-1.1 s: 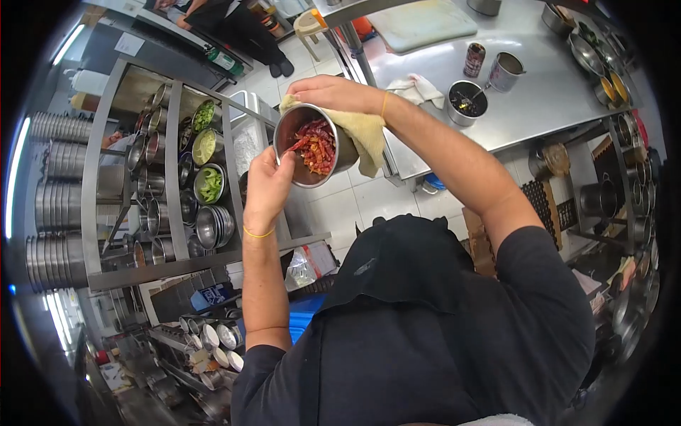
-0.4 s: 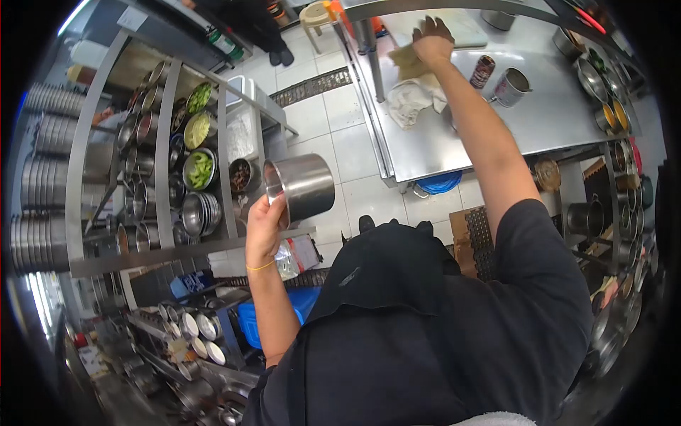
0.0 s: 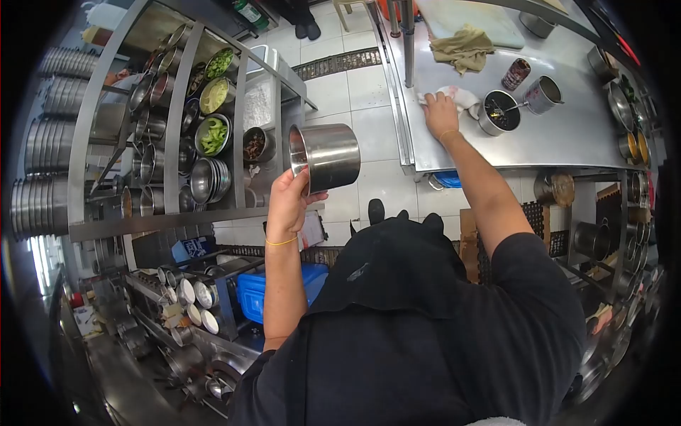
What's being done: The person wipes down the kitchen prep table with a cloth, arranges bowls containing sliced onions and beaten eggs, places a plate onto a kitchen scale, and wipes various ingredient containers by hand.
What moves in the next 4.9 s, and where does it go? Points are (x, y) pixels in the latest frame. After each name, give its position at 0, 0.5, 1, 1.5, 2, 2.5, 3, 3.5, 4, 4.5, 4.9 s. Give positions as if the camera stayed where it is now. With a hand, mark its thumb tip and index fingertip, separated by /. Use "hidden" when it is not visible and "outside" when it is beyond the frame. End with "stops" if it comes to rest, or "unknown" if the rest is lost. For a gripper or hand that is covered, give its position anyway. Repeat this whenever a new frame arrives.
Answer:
steel container of dried red chilies: (325, 158) (356, 130) (374, 162) (368, 122) (392, 138) (386, 75) (401, 90) (394, 101) (389, 104) (397, 115) (385, 117)
white cloth: (455, 100) (405, 123) (406, 130) (445, 134) (444, 126) (473, 111) (502, 103) (454, 170) (465, 141) (467, 151) (463, 162)
left hand: (307, 169)/(315, 168) (346, 146)/(355, 141) (349, 155)/(352, 161) (349, 131)/(356, 133) (381, 112)/(368, 108) (361, 91)/(359, 88) (383, 110)/(380, 101) (372, 107)/(369, 90) (374, 119)/(369, 108) (388, 138)/(381, 131) (384, 143)/(376, 136)
right hand: (424, 105)/(428, 95) (378, 153)/(380, 119) (367, 105)/(352, 117) (378, 138)/(408, 105) (414, 115)/(402, 113) (401, 119)/(410, 92) (445, 84)/(434, 66) (430, 103)/(407, 95) (452, 117)/(448, 106) (442, 118)/(441, 112) (444, 133)/(435, 126)

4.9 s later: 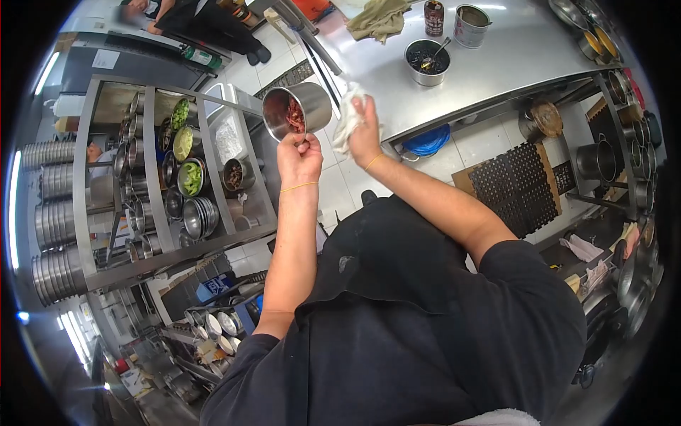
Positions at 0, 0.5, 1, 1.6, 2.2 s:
steel container of dried red chilies: (296, 111) (326, 129) (341, 113) (379, 130) (376, 111)
white cloth: (348, 117) (361, 93) (363, 139) (391, 92) (402, 101)
left hand: (303, 133)/(295, 130) (312, 139)/(308, 137) (323, 123)/(316, 131) (354, 112)/(347, 113) (355, 103)/(346, 110)
right hand: (353, 101)/(346, 98) (353, 76)/(343, 79) (360, 115)/(370, 111) (381, 103)/(380, 91) (398, 101)/(406, 89)

